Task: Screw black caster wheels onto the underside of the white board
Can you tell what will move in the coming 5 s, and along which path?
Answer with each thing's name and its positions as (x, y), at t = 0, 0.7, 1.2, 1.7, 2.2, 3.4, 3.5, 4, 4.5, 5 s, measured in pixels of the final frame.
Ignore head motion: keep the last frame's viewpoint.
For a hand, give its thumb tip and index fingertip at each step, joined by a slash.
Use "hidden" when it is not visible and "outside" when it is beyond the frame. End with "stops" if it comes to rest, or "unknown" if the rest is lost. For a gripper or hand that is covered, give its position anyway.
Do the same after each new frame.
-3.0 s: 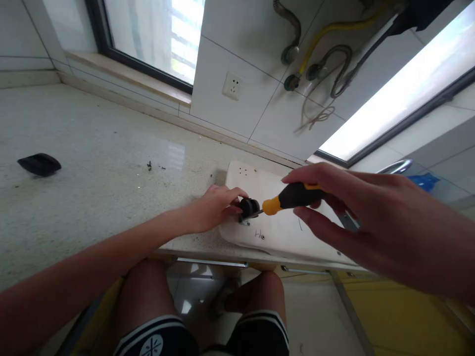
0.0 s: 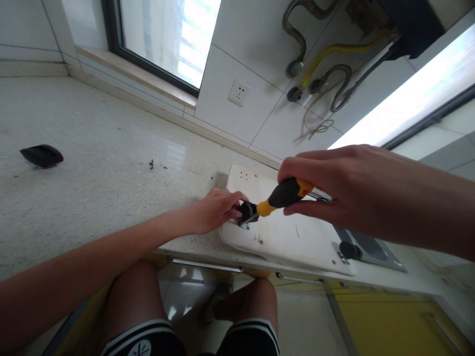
yellow and black screwdriver: (278, 199) (277, 208) (282, 210) (282, 215) (280, 208) hidden hidden hidden (274, 207) (269, 207)
right hand: (275, 207)/(289, 194) (267, 206)/(294, 197) (278, 216)/(278, 200) (282, 204)/(311, 204) (275, 206)/(298, 195) unknown

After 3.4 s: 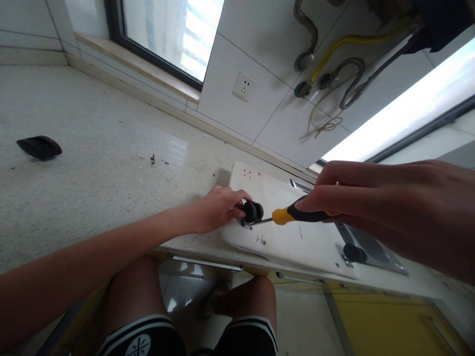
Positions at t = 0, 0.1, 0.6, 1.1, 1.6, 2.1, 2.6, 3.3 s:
yellow and black screwdriver: hidden hidden hidden (283, 210) (277, 208) (280, 203) (289, 217) (309, 227)

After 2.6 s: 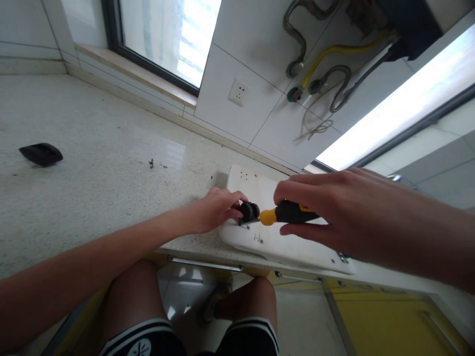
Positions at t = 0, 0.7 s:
yellow and black screwdriver: (281, 214) (300, 222)
right hand: (271, 225)/(279, 208) (298, 225)/(309, 221)

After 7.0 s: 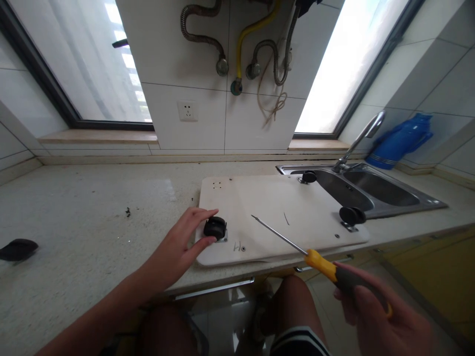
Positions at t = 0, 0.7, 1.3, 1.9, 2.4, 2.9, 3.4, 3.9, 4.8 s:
yellow and black screwdriver: (327, 270) (304, 236) (288, 212) (291, 204) (292, 207) (288, 213) (285, 212) (268, 203) (236, 207)
black caster wheel: (215, 228) (215, 235) (214, 239) (222, 236) (219, 238) (219, 237) (219, 237) (219, 238) (210, 245)
small dark screw: (253, 217) (241, 218) (230, 220) (239, 203) (249, 209) (247, 227) hidden hidden hidden
left hand: (211, 233)/(218, 214) (216, 240)/(217, 225) (213, 244)/(215, 229) (227, 241)/(232, 229) (228, 238)/(226, 235) (230, 239)/(227, 231) (230, 238)/(227, 230) (229, 239)/(227, 230) (217, 245)/(215, 236)

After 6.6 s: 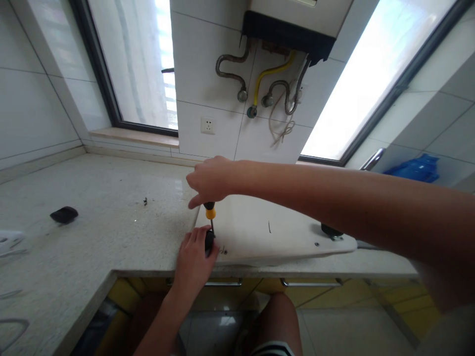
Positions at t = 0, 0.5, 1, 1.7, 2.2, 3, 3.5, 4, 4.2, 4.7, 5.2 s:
yellow and black screwdriver: (210, 209) (210, 207) (207, 209) hidden hidden (209, 211) (213, 207) (207, 173) (212, 179) (220, 177) (216, 177)
black caster wheel: (209, 241) (210, 242) (210, 242) (209, 240) (210, 240) (210, 240) (210, 239) (210, 238) (211, 233) (216, 231) (216, 231)
left hand: (211, 239)/(212, 229) (211, 239)/(212, 228) (211, 239)/(211, 229) (212, 238)/(211, 229) (209, 238)/(212, 229) (209, 237)/(211, 228) (209, 238)/(213, 229) (214, 231)/(215, 233) (220, 229)/(217, 233) (164, 192)/(165, 193) (147, 195)/(145, 199)

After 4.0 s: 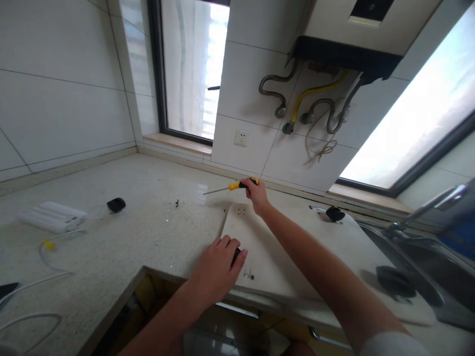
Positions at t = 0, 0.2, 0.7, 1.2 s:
yellow and black screwdriver: (238, 186) (241, 192) (249, 191) (247, 192)
black caster wheel: (237, 257) (239, 252) (245, 252) (245, 252)
left hand: (242, 250)/(241, 252) (249, 250)/(244, 254) (195, 198)/(196, 199) (180, 199)/(177, 201)
right hand: (237, 178)/(238, 181) (244, 183)/(243, 186) (256, 180)/(253, 186) (252, 184)/(252, 188)

